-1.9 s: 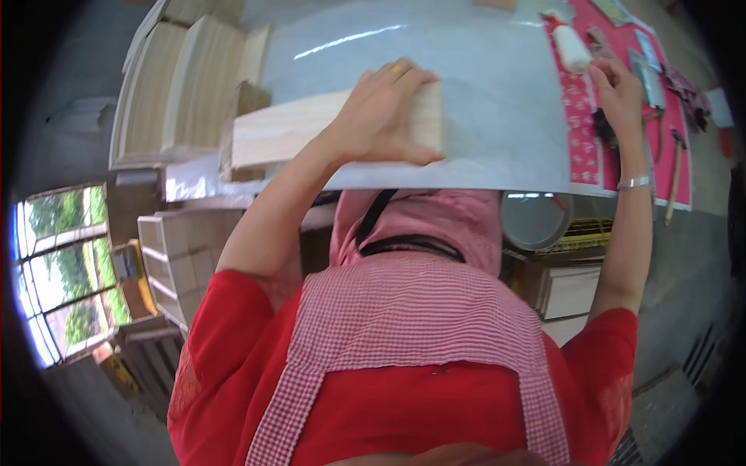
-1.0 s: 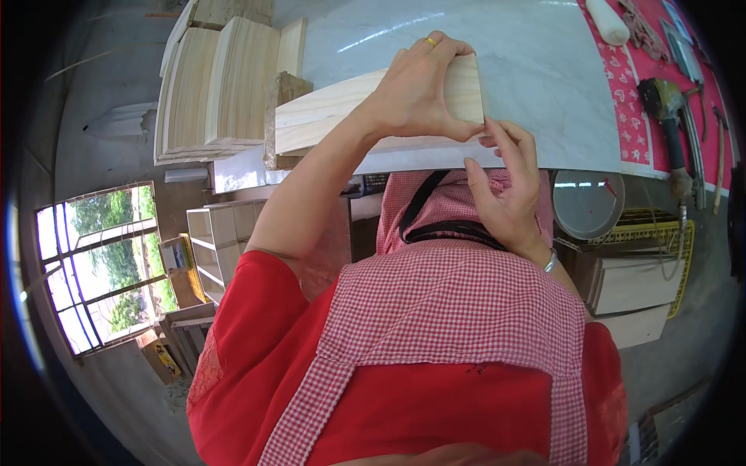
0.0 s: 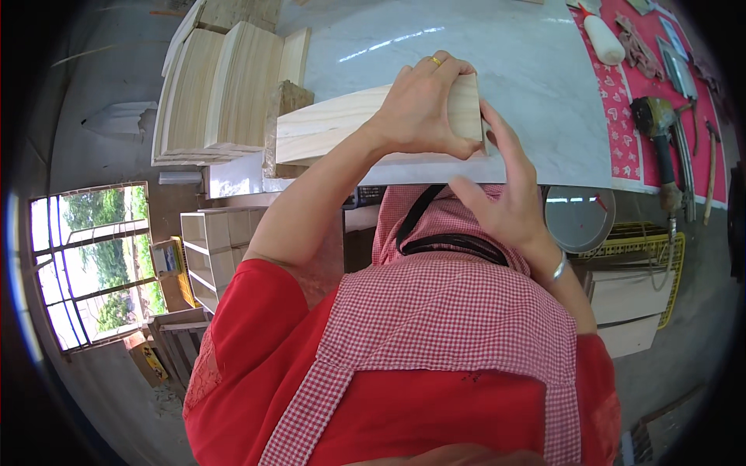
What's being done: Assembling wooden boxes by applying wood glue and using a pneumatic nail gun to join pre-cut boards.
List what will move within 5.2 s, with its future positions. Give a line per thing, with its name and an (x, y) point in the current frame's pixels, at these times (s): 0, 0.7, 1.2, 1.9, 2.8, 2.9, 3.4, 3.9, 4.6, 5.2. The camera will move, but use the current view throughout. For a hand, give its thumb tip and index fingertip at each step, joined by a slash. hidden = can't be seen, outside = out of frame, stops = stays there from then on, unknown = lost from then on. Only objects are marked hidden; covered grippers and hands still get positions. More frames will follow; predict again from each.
rectangular wooden box frame: (375, 121) (382, 118) (391, 111) (393, 112) (391, 116) (391, 116) (391, 118) (396, 121) (396, 121) (488, 90)
pneumatic nail gun: (657, 133) (659, 124) (647, 106) (563, 105) (546, 36) (542, 34) (537, 33) (624, 81) (675, 110) (511, 35)
left hand: (470, 139)/(469, 72) (488, 134)/(480, 66) (493, 132)/(487, 64) (499, 130)/(487, 69) (499, 136)/(465, 82) (499, 137)/(466, 82) (501, 139)/(467, 84) (437, 182)/(421, 154) (453, 190)/(466, 179) (412, 64)/(422, 74)
right hand: (452, 178)/(484, 107) (661, 161)/(677, 139) (654, 148)/(658, 133) (586, 146)/(585, 97) (569, 72)/(566, 37) (564, 73)/(562, 38) (564, 72)/(563, 39) (633, 124)/(634, 83) (673, 165)/(683, 105) (558, 87)/(534, 34)

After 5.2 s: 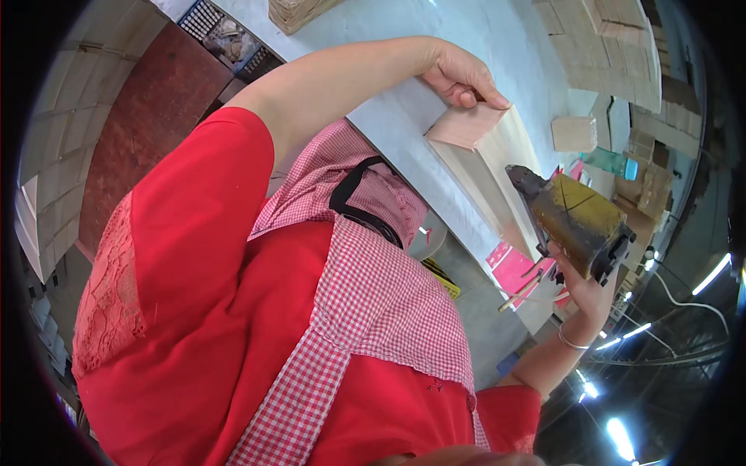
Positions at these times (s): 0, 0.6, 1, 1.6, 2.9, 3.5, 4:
rectangular wooden box frame: (501, 169) (496, 166) (495, 167) (499, 173) (504, 180) (501, 181) (489, 146)
pneumatic nail gun: (576, 226) (581, 189) (583, 186) (599, 168) (579, 193) (574, 186) (609, 258)
left hand: (506, 106)/(494, 112) (501, 120)/(500, 116) (468, 159)/(506, 102) (467, 158)/(508, 107) (466, 137)/(489, 97) (464, 132)/(487, 96) (452, 88)/(440, 59)
right hand: (553, 252)/(574, 228) (552, 212)/(569, 190) (553, 211)/(569, 189) (571, 186)/(585, 170) (547, 224)/(567, 195) (545, 214)/(562, 186) (589, 260)/(593, 263)

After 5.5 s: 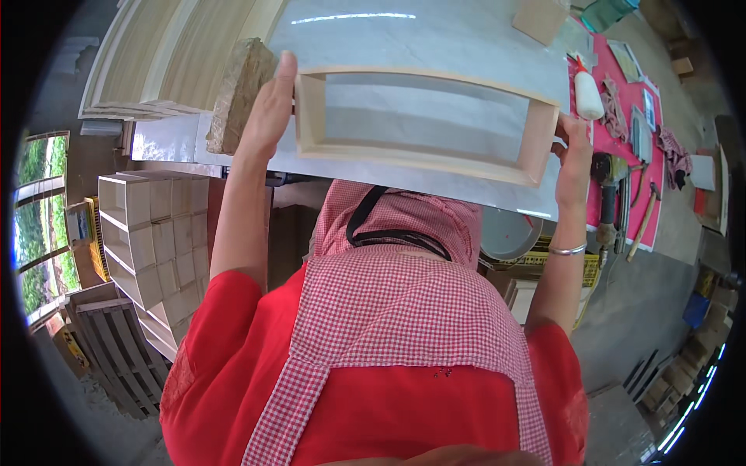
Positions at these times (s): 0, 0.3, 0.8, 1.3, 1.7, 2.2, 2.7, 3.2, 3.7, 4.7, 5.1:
rectangular wooden box frame: (425, 122) (426, 117) (435, 105) stops
white glue bottle with red nozzle: (587, 94) (587, 94) (587, 94) (601, 86) (478, 107) (402, 125) (404, 88) (414, 55) (492, 70) (608, 134) (610, 158)
left hand: (278, 53)/(304, 77) (299, 46)/(315, 80) (284, 130)/(308, 127) (411, 134)/(420, 114) (433, 176)/(448, 150) (435, 188)/(446, 166) (437, 186)/(450, 162) (433, 182)/(445, 159) (429, 184)/(441, 158) (413, 179)/(431, 155) (416, 178)/(431, 156)
right hand: (582, 124)/(550, 107) (570, 111)/(541, 111) (554, 136)/(550, 132) (595, 86)/(614, 94) (494, 111)/(511, 83) (404, 124)/(431, 90) (401, 83)/(432, 62) (407, 44)/(444, 31) (490, 59)/(519, 56) (613, 123)/(623, 130) (616, 148)/(627, 151)

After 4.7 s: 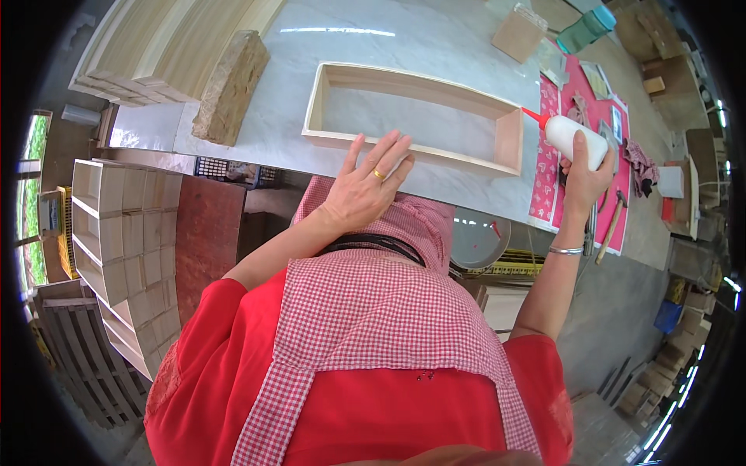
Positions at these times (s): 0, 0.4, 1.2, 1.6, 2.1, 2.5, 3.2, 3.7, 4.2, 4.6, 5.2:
white glue bottle with red nozzle: (575, 141) (577, 162) (409, 134) (400, 128) (504, 167) (558, 199) (582, 172) (555, 108) stops
left hand: (389, 182)/(407, 159) (391, 181)/(407, 160) (411, 194)/(421, 172) (413, 198)/(418, 176) (413, 211)/(425, 194) (412, 213)/(425, 198) (406, 216)/(416, 199) (425, 167)/(440, 144) (431, 161)/(431, 152) (429, 159)/(431, 151) (406, 164)/(408, 155)
right hand: (580, 132)/(589, 139) (583, 154)/(593, 158) (419, 122)/(439, 110) (400, 113)/(430, 97) (514, 153)/(530, 150) (572, 188)/(580, 188) (588, 171)/(598, 176) (563, 117)/(573, 121) (474, 182)/(507, 174) (512, 195)/(515, 166) (573, 125)/(574, 130)

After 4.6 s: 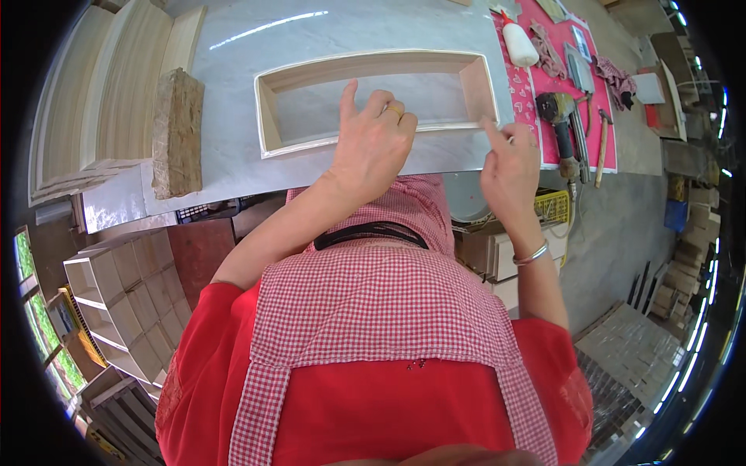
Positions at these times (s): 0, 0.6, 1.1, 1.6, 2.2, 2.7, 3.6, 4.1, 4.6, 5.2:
thin plywood panel: hidden hidden (560, 251) (528, 248) (553, 266) (404, 61) (344, 104) (358, 101) (365, 100) (365, 103)
left hand: (401, 138)/(401, 129) (379, 150)/(379, 141) (362, 144)/(364, 127) (378, 156)/(389, 110) (333, 165)/(329, 126) (251, 166)/(223, 152) (260, 160)/(249, 158) (258, 163)/(248, 160) (257, 163)/(246, 161) (255, 168)/(246, 166)
right hand: (497, 150)/(492, 120) (536, 57)/(539, 61) (586, 92)/(599, 95) (512, 236)/(520, 259) (542, 245)/(549, 275) (493, 142)/(503, 47) (446, 120)/(395, 50) (436, 114)/(402, 55) (494, 138)/(497, 129) (491, 137)/(497, 135)

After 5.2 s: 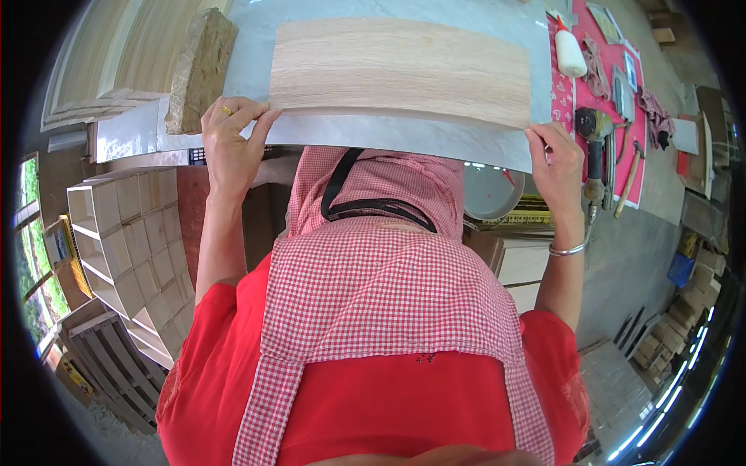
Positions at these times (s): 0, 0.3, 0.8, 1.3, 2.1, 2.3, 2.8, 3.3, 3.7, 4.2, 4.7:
rectangular wooden box frame: (402, 112) (402, 112) (402, 112) (402, 112) (412, 88) (411, 89) (408, 90) (421, 106) (439, 109) (430, 103) (395, 84)
pneumatic nail gun: (594, 140) (594, 140) (594, 140) (591, 132) (609, 155) (607, 151) (603, 145) (574, 136) (567, 127) (557, 125) (465, 96)
thin plywood panel: (402, 68) (408, 65) (409, 69) (409, 69) (407, 57) (405, 55) (401, 56) (418, 61) (442, 62) (427, 62) (391, 55)
left hand: (274, 113)/(265, 109) (273, 110)/(263, 106) (265, 121)/(256, 109) (411, 101)/(396, 61) (488, 110)/(497, 62) (490, 119)/(502, 68) (491, 120)/(498, 57) (343, 101)/(346, 40) (376, 95)/(375, 41) (357, 94)/(352, 34) (344, 106)/(342, 56)
right hand: (525, 133)/(532, 133) (532, 134)/(536, 134) (537, 136)/(542, 139) (584, 156)/(603, 149) (589, 176)/(602, 159) (586, 175)/(598, 151) (583, 173)/(592, 151) (551, 161)/(565, 141) (540, 154)/(558, 131) (525, 145)/(543, 127) (445, 149)/(454, 109)

